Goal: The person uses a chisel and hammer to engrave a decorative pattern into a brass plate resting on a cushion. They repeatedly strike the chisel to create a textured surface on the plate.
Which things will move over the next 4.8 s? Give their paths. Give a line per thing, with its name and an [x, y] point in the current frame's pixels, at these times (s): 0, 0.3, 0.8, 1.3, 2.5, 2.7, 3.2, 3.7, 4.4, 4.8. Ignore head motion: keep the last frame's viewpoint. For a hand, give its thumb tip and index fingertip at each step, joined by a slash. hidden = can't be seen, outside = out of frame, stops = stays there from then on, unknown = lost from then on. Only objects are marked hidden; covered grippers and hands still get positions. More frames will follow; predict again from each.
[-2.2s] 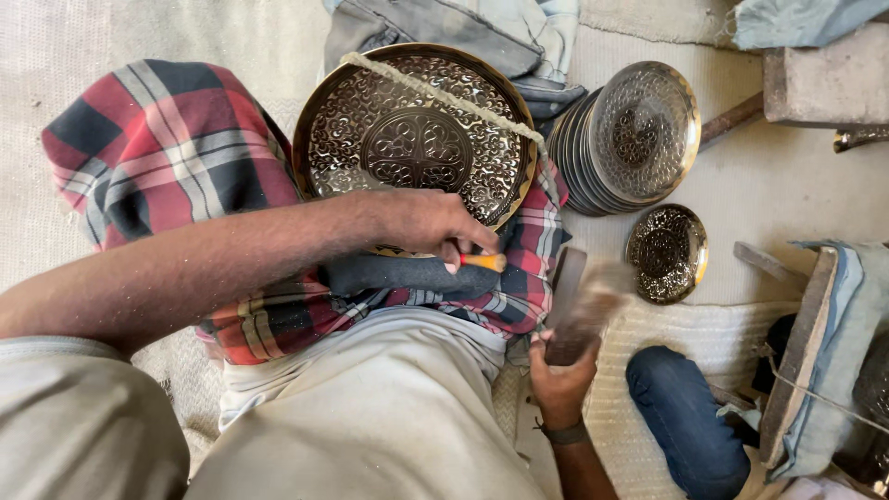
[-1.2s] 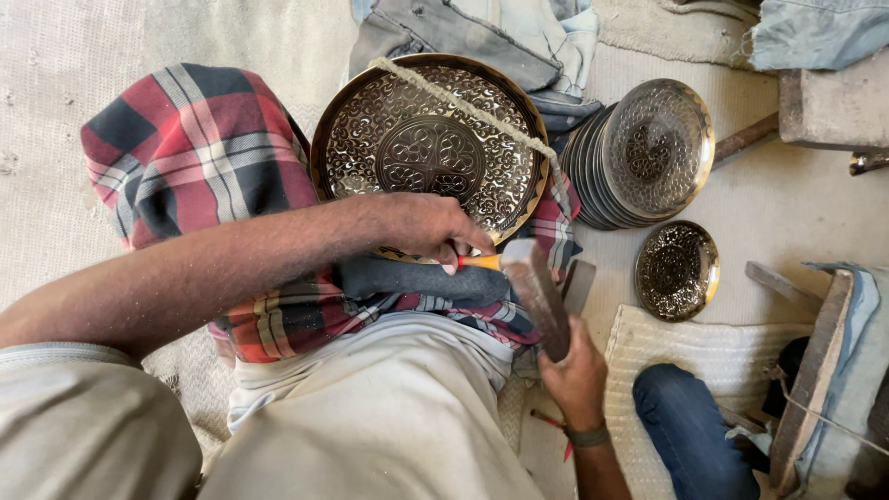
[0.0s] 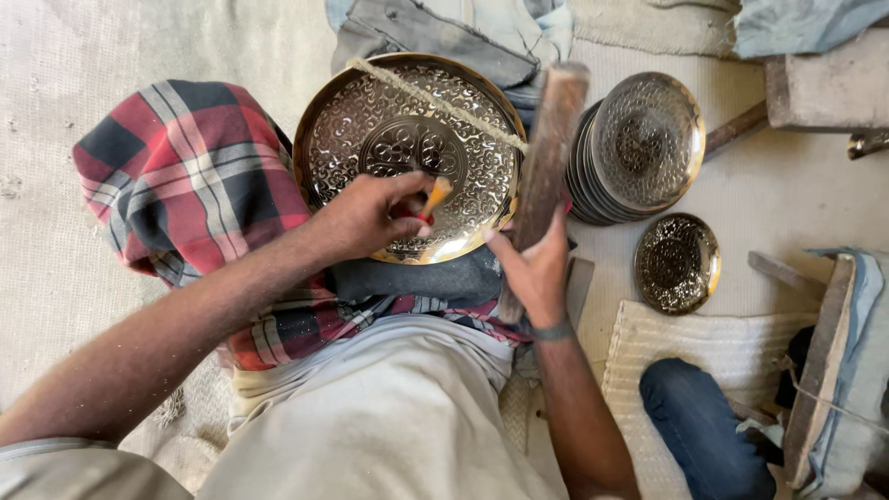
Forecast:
small chisel with orange and red handle: [433, 201] [471, 228] [465, 259] [463, 273] [444, 226] [441, 225] [439, 278] [433, 280] [429, 254] [421, 240]
wooden bar mallet: [545, 181] [588, 133] [535, 295] [553, 326] [557, 243] [561, 240] [561, 343] [522, 326] [523, 306] [502, 279]
left hand: [426, 235]/[438, 195] [454, 252]/[481, 213] [450, 272]/[491, 254] [442, 281]/[484, 271] [430, 252]/[453, 212] [426, 253]/[450, 212] [414, 287]/[458, 282] [407, 285]/[450, 282] [405, 274]/[443, 250] [398, 255]/[437, 225]
right hand: [494, 234]/[537, 194] [523, 200]/[564, 156] [547, 344]/[567, 311] [536, 346]/[567, 321] [555, 296]/[567, 249] [542, 298]/[556, 256] [515, 354]/[551, 333] [506, 361]/[534, 336] [511, 348]/[529, 308] [519, 337]/[531, 293]

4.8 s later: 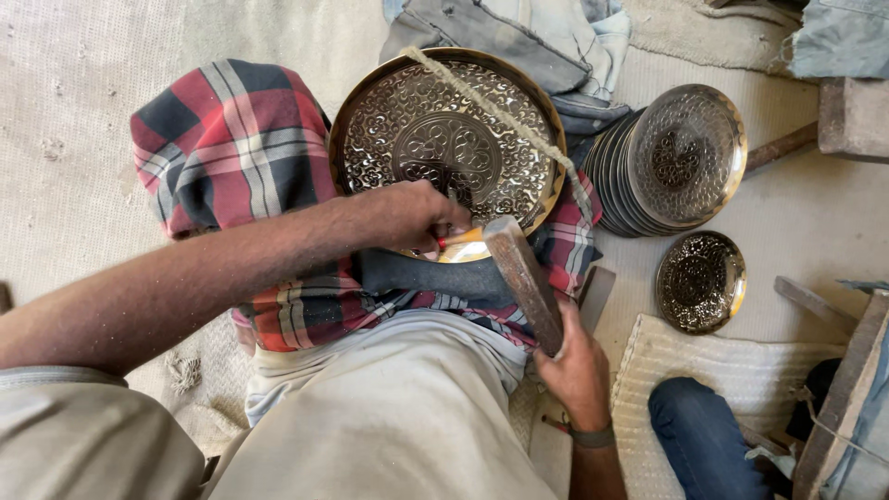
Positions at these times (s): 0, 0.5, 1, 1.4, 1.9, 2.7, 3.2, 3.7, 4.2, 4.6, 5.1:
small chisel with orange and red handle: [456, 239] [465, 191] [473, 201] [474, 201] [476, 205] [470, 207] [468, 210] [468, 213] [463, 213] [560, 363] [558, 363]
wooden bar mallet: [528, 287] [603, 254] [652, 173] [601, 181] [593, 201] [574, 216] [553, 226] [543, 238] [541, 239] [745, 318] [766, 271]
left hand: [431, 251]/[473, 226] [468, 223]/[466, 178] [481, 227]/[473, 181] [480, 228]/[477, 179] [479, 233]/[481, 184] [470, 234]/[474, 191] [462, 236]/[474, 197] [457, 236]/[473, 196] [453, 240]/[470, 195] [542, 381]/[575, 339] [560, 376]/[599, 351]
right hand: [539, 347]/[557, 305] [552, 308]/[601, 268] [608, 231]/[635, 194] [607, 243]/[630, 175] [608, 265]/[628, 204] [593, 281]/[613, 224] [588, 291]/[600, 236] [580, 306]/[591, 249] [572, 291]/[590, 249] [807, 304]/[870, 293] unknown

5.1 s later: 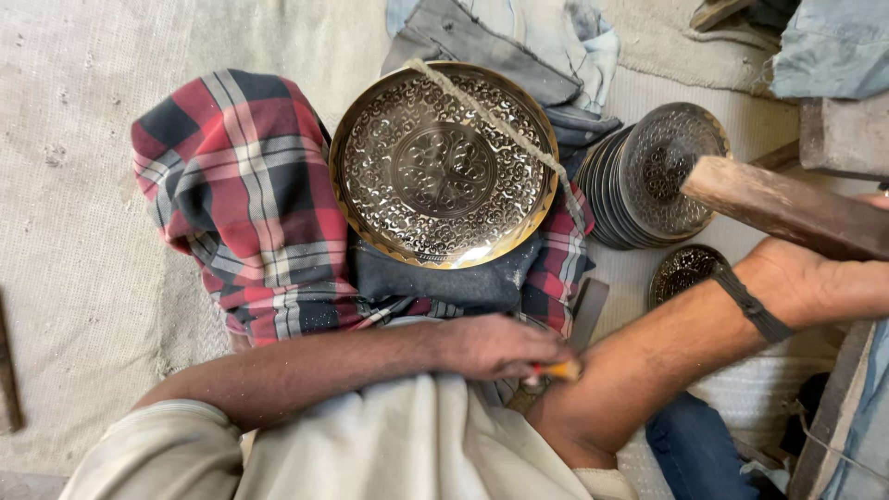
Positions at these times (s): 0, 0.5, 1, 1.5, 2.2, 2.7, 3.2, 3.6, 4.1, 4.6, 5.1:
small chisel with orange and red handle: [550, 369] [597, 356] [530, 379] [446, 214] [449, 219] [448, 220] [443, 221] [443, 221] [438, 224] [434, 224] [429, 228]
wooden bar mallet: [753, 279] [771, 240] [785, 207] [564, 244] [581, 238] [612, 245] [567, 254] [576, 251] [602, 264] [564, 267] [521, 272]
left hand: [552, 382]/[590, 357] [571, 378]/[605, 347] [521, 378]/[555, 363] [444, 242]/[454, 201] [442, 245]/[453, 203] [434, 242]/[454, 203] [431, 244]/[450, 205] [429, 244]/[448, 207] [428, 245]/[447, 210] [423, 245]/[441, 214] [418, 245]/[440, 212]

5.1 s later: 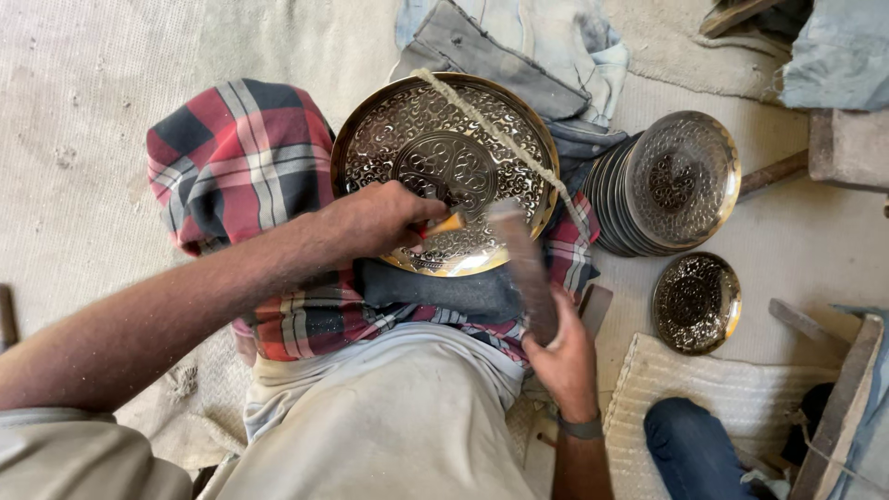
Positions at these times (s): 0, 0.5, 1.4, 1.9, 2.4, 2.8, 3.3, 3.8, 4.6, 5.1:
small chisel with orange and red handle: [438, 228] [425, 172] [492, 274] [479, 295] [475, 292] [470, 281] [469, 256] [464, 242] [496, 261] [486, 297]
wooden bar mallet: [528, 275] [556, 190] [618, 352] [565, 348] [552, 343] [537, 332] [586, 306] [535, 278] [591, 267] [585, 357]
left hand: [426, 245]/[450, 213] [420, 201]/[422, 167] [471, 286]/[516, 268] [459, 300]/[508, 302] [452, 299]/[502, 294] [449, 292]/[497, 278] [446, 272]/[489, 245] [445, 258]/[472, 226] [477, 278]/[519, 250] [463, 298]/[510, 304]
right hand: [529, 327]/[549, 287] [512, 249]/[569, 216] [544, 369]/[577, 348] [542, 381]/[579, 357] [540, 376]/[573, 350] [533, 371]/[563, 342] [544, 350]/[569, 309] [543, 326]/[569, 284] [563, 309]/[600, 275] [554, 377]/[582, 360]

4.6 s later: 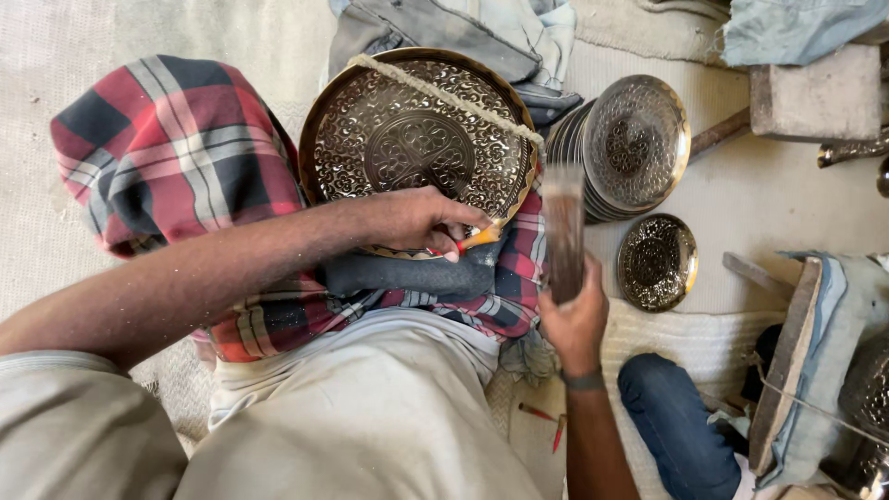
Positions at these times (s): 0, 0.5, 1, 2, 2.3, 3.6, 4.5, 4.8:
small chisel with orange and red handle: [472, 242] [466, 278] [457, 275] [451, 238] [451, 235] [428, 279] [423, 247] [422, 241]
wooden bar mallet: [564, 239] [563, 326] [523, 316] [534, 266] [526, 275] [487, 325] [547, 294] [491, 286]
left hand: [455, 261]/[494, 229] [443, 282]/[491, 283] [437, 283]/[486, 278] [430, 257]/[465, 225] [424, 255]/[459, 221] [402, 281]/[443, 279] [399, 260]/[442, 239] [395, 255]/[434, 229]
right hand: [541, 282]/[573, 245] [536, 348]/[561, 329] [522, 347]/[550, 322] [541, 320]/[555, 277] [534, 324]/[552, 286] [495, 354]/[518, 330] [500, 337]/[516, 307] [501, 336]/[515, 299]

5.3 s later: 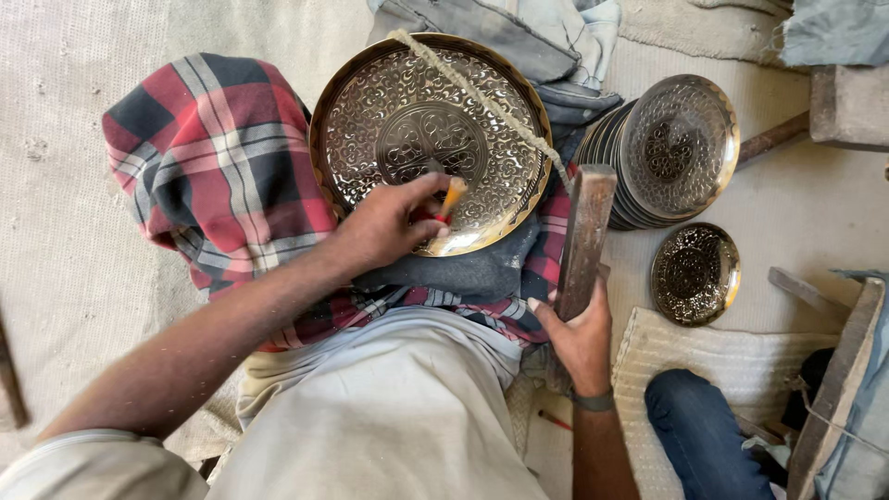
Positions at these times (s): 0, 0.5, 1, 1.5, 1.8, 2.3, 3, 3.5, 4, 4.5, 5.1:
small chisel with orange and red handle: [449, 203] [451, 205] [450, 211] [448, 210] [446, 213] [441, 214] [440, 218] [437, 220] [430, 221] [426, 224] [420, 168]
wooden bar mallet: [583, 250] [545, 207] [600, 208] [562, 224] [584, 231] [531, 245] [561, 245] [597, 261] [580, 259] [548, 268] [552, 242]
left hand: [445, 232]/[450, 188] [447, 235]/[454, 187] [441, 236]/[456, 196] [436, 237]/[454, 194] [435, 239]/[452, 196] [433, 245]/[448, 202] [429, 247]/[448, 204] [425, 246]/[447, 206] [420, 245]/[444, 205] [408, 245]/[438, 209] [408, 194]/[425, 166]
right hand: [536, 303]/[568, 276] [580, 272]/[587, 219] [574, 273]/[593, 226] [562, 287]/[582, 242] [553, 288]/[574, 241] [545, 304]/[561, 256] [538, 305]/[561, 268] [532, 312]/[558, 271] [524, 312]/[544, 280] [520, 322]/[541, 284] [500, 294]/[533, 256]

